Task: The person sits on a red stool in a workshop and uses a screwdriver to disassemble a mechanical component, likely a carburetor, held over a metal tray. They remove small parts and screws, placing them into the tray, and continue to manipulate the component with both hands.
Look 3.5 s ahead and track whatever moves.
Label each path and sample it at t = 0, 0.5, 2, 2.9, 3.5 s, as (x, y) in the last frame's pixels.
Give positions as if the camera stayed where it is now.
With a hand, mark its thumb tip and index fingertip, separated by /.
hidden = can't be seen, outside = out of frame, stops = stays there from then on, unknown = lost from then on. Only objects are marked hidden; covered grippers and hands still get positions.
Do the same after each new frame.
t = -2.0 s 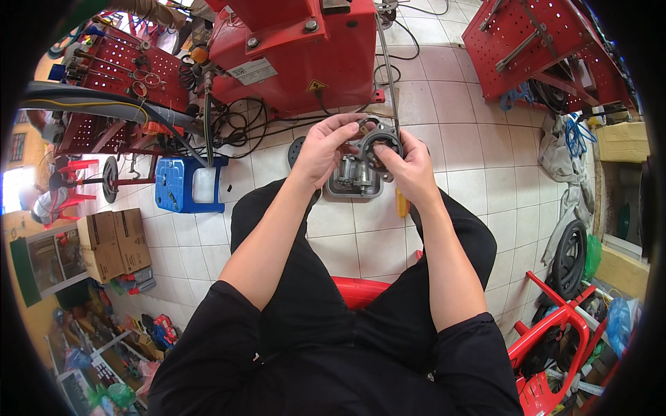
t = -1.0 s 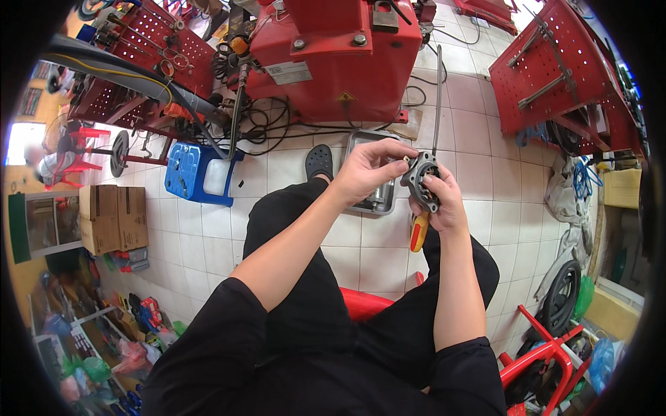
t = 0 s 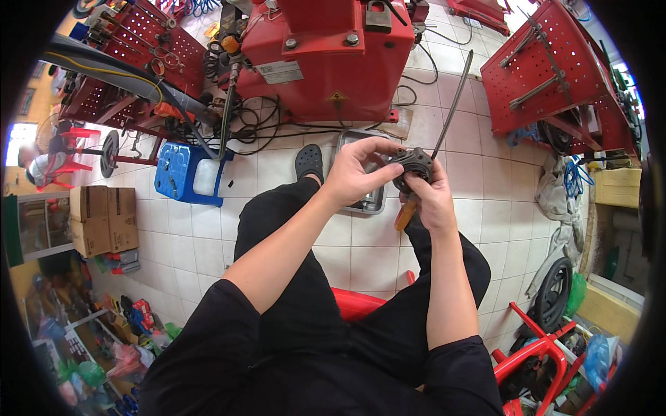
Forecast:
round grey metal motor end housing: (412, 170) (409, 171) (419, 156) (426, 154) (426, 156)
long screwdriver with yellow and red handle: (437, 148) (434, 144) (447, 150) (450, 153) (448, 156)
left hand: (396, 168)/(402, 149) (393, 175)/(404, 159) outside outside outside
right hand: (407, 175)/(409, 156) (400, 182)/(404, 158) (420, 163)/(421, 149) (430, 156)/(427, 147) (431, 155)/(427, 148)

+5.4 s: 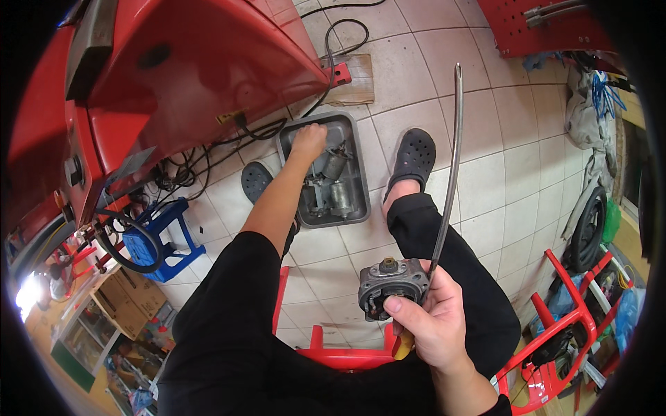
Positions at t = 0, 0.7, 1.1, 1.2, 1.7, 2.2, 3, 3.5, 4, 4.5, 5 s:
round grey metal motor end housing: (391, 288) (360, 353) outside (332, 415) (331, 387) (330, 380) (330, 376) (328, 387) (323, 410) (319, 414) (316, 414)
long screwdriver with yellow and red handle: (444, 227) (419, 352) outside outside (359, 397) (353, 376) (340, 371) (350, 388) (347, 389) (332, 396) (320, 399)
small metal screw: hidden (308, 238) (260, 395) (254, 400) (269, 384) (299, 383) (302, 378) (299, 389) hidden hidden hidden
left hand: (321, 140)/(320, 135) (291, 244)/(298, 230) (249, 397)/(250, 387) (246, 399)/(248, 394) (261, 386)/(267, 378) (293, 387)/(294, 376) (296, 381)/(297, 373) (293, 392)/(293, 382) outside outside outside
right hand: (388, 307)/(391, 271) (353, 366)/(356, 336) outside/(324, 414) outside/(328, 410) (326, 391)/(323, 380) (333, 378)/(328, 364) (331, 376)/(324, 361) (328, 386)/(322, 374) (326, 388)/(318, 376) (320, 395)/(311, 383) (315, 398)/(306, 389)

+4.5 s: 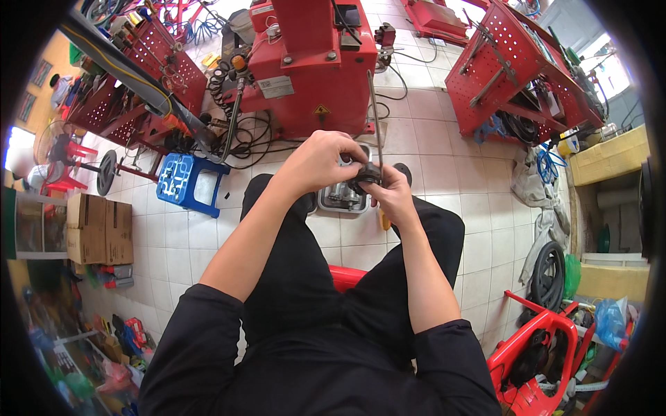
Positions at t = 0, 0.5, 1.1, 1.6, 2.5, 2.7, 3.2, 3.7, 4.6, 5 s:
round grey metal motor end housing: (365, 177) (363, 178) (363, 176) (369, 170) (376, 165) (372, 165) (367, 164) (344, 161) (336, 160) (342, 169)
long screwdriver with yellow and red handle: (379, 154) (373, 154) (371, 151) (380, 149) (402, 150) (398, 152) (394, 157) (399, 164) (433, 168) (463, 182)
left hand: (356, 167)/(362, 159) (350, 171)/(358, 163) (353, 168)/(355, 158) (360, 167)/(359, 158) (375, 176)/(375, 143) (369, 176)/(367, 153) (366, 171)/(366, 151) (348, 166)/(346, 150) (339, 162)/(335, 145) (356, 178)/(348, 159)
right hand: (362, 181)/(360, 168) (359, 181)/(357, 170) (360, 181)/(356, 170) (364, 176)/(362, 160) (375, 174)/(373, 158) (372, 172)/(371, 158) (366, 176)/(370, 153) (395, 165)/(401, 141) (425, 163)/(425, 149) (452, 170)/(437, 166)

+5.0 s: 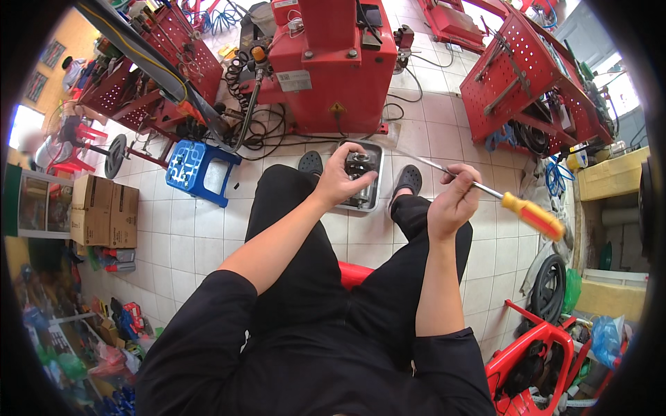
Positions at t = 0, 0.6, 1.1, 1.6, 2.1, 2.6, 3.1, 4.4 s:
round grey metal motor end housing: (358, 165) (372, 182) (371, 184) (375, 183) (374, 153) (381, 158) stops
long screwdriver with yellow and red handle: (477, 185) (495, 196) (494, 192) (493, 170) (417, 71) (444, 75) (453, 87) (460, 93)
left hand: (371, 175)/(364, 156) (383, 195)/(378, 178) (384, 197)/(379, 180) (385, 193)/(379, 177) (390, 163)/(380, 151) (397, 167)/(387, 156) stops
right hand: (467, 173)/(452, 168) (492, 185)/(474, 185) (484, 182)/(468, 182) (464, 158)/(451, 162) (403, 99)/(402, 93) (410, 103)/(413, 97) (410, 104)/(410, 104) (432, 103)/(421, 92)

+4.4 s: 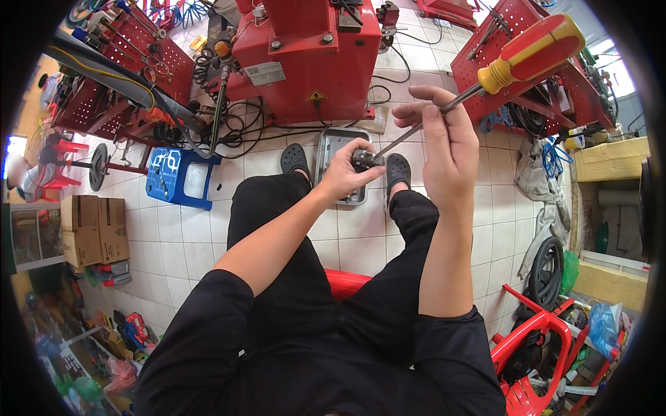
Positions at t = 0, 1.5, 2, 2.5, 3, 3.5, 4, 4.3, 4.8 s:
round grey metal motor end housing: (365, 160) (365, 161) (368, 165) (373, 174) (374, 184) stops
long screwdriver with yellow and red handle: (465, 96) (457, 91) (488, 121) (500, 161) (499, 214) (500, 188) (501, 199) (502, 202) (507, 196)
left hand: (382, 172)/(373, 156) (382, 173)/(373, 157) (384, 179)/(375, 163) (386, 189)/(380, 172) (385, 200)/(381, 183) (388, 200)/(382, 184) (386, 207)/(383, 190) (387, 207)/(383, 190) (387, 201)/(383, 186)
right hand: (428, 108)/(414, 92) (429, 112)/(420, 100) (442, 133)/(442, 102) (579, 194)/(544, 95) (580, 245)/(577, 196) (601, 232)/(584, 150) (606, 240)/(590, 174) (602, 245)/(591, 182) (603, 223)/(586, 170)

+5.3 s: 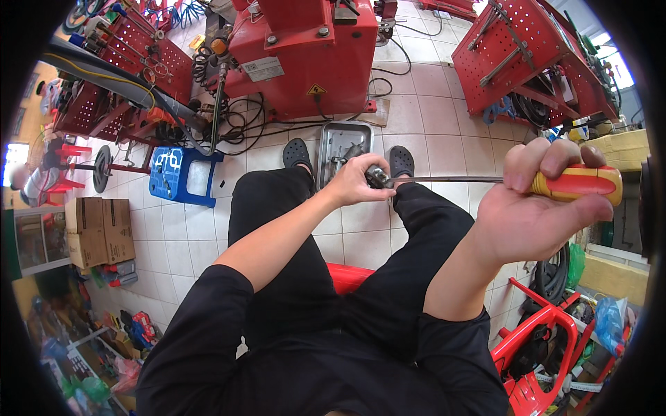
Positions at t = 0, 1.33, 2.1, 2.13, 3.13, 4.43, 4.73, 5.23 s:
long screwdriver with yellow and red handle: (502, 180) (506, 188) (503, 181) (503, 180) (473, 97) (472, 91) (474, 85) (480, 92)
left hand: (389, 192)/(382, 176) (386, 188)/(380, 170) (391, 182)/(382, 164) (390, 181)/(382, 163) (393, 187)/(382, 173) (389, 199)/(385, 182) (391, 206)/(389, 188) (392, 200)/(387, 180)
right hand: (610, 223)/(585, 138) (611, 265)/(602, 181) (613, 240)/(586, 156) (614, 236)/(585, 152) (480, 86)/(443, 78) (475, 94)/(438, 87) (481, 96)/(453, 88) (466, 103)/(451, 93)

